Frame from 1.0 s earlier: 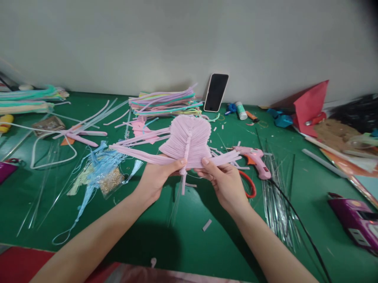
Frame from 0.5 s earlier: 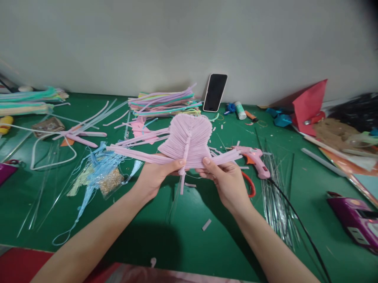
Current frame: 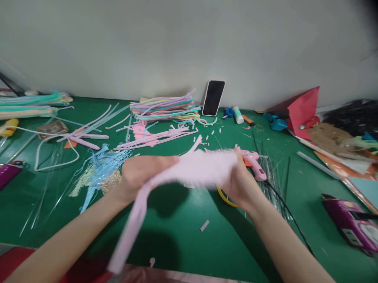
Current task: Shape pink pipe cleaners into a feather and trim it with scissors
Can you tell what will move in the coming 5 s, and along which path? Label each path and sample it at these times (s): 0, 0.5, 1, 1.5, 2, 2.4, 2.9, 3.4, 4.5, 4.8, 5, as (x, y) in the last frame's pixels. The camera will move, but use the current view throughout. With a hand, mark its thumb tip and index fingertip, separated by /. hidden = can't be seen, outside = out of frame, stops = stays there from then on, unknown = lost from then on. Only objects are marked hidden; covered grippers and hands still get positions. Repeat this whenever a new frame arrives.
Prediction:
pink pipe cleaner feather: (198, 168) (189, 204) (193, 208) (193, 201) (194, 200) (195, 202) (195, 204) stops
scissors with red and yellow handles: (226, 197) (226, 197) (226, 197) (226, 197) (226, 197) (226, 197) (238, 181) (261, 234) (222, 206) stops
right hand: (228, 146)/(207, 153) (211, 173)/(197, 163) (194, 194)/(193, 171) (192, 205)/(192, 171) (192, 212)/(196, 175) (205, 196)/(206, 170) (232, 188)/(233, 176) (241, 232)/(242, 217) (216, 196)/(223, 201) (213, 193)/(222, 196) (211, 192)/(220, 195)

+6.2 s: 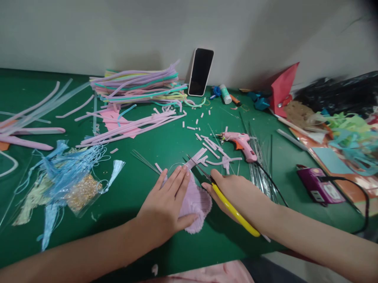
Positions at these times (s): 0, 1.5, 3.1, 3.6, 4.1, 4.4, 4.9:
pink pipe cleaner feather: (193, 200) (191, 198) hidden (182, 149) (186, 156) (184, 155) (176, 148)
scissors with red and yellow handles: (220, 194) (249, 188) stops
pink hot glue gun: (241, 142) (241, 142) (278, 122) (248, 135) (252, 132) (262, 130) (235, 141)
right hand: (207, 184)/(215, 184) (191, 200)/(190, 166) (260, 131)/(258, 139) (215, 154)/(226, 147) (226, 147)/(241, 139) (231, 141)/(242, 139) (211, 161)/(215, 156)

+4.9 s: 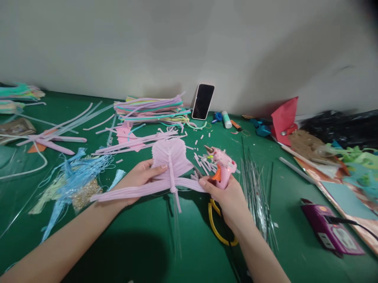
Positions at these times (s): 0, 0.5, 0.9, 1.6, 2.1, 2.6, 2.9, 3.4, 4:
pink hot glue gun: (223, 165) (244, 165) (232, 173) stops
right hand: (199, 181)/(206, 177) (225, 172)/(238, 178) (227, 183)/(237, 188) stops

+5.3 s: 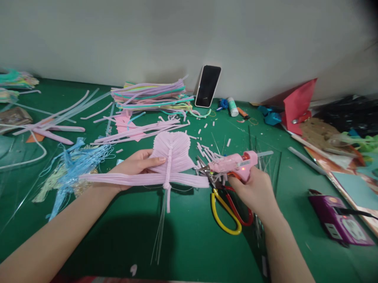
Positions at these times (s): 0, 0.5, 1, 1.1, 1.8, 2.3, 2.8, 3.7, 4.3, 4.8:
pink hot glue gun: (236, 164) (235, 165) (235, 165) (235, 165) (235, 164) (234, 164) (239, 162) (244, 162) stops
left hand: (171, 160)/(170, 160) (170, 160)/(169, 159) (170, 160)/(169, 160) (170, 160)/(169, 160) (171, 161)/(170, 162) (172, 162)/(171, 163) (171, 160)/(170, 161) (170, 163)/(169, 165) (172, 171)/(172, 171) (171, 169)/(169, 171)
right hand: (232, 176)/(241, 181) (231, 177)/(240, 182) (231, 177)/(241, 181) (230, 176)/(241, 181) (229, 176)/(240, 180) (229, 176)/(239, 180) (232, 173)/(241, 177) (204, 181)/(208, 183) (205, 175)/(209, 178) (203, 173)/(206, 172)

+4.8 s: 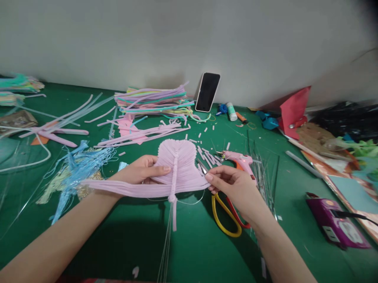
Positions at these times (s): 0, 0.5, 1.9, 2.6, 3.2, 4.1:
pink pipe cleaner feather: (175, 167) (199, 180) (188, 222) (189, 225) (188, 227) (187, 222)
right hand: (204, 175)/(207, 175) (223, 165)/(209, 172) (204, 187)/(201, 191) (200, 192)/(200, 194) (202, 190)/(200, 196) (183, 222)/(197, 192)

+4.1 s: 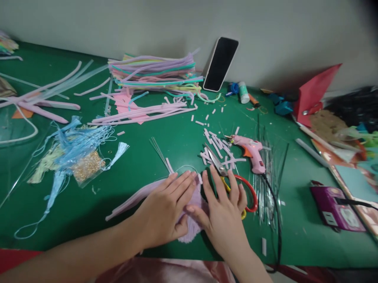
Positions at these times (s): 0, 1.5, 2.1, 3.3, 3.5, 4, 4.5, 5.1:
pink pipe cleaner feather: (192, 204) (186, 207) (189, 207) (179, 188) (190, 184) (199, 187) (195, 183) (197, 186)
left hand: (185, 212)/(199, 183) (181, 218)/(193, 186) (179, 218)/(192, 186) (194, 156)/(182, 157) (192, 140)/(189, 138) (206, 146)/(206, 151) stops
right hand: (188, 204)/(203, 175) (179, 211)/(194, 176) (189, 206)/(198, 177) (202, 169)/(197, 165) (208, 159)/(203, 153) (210, 155)/(204, 157) (209, 154)/(206, 160) (211, 162)/(207, 160)

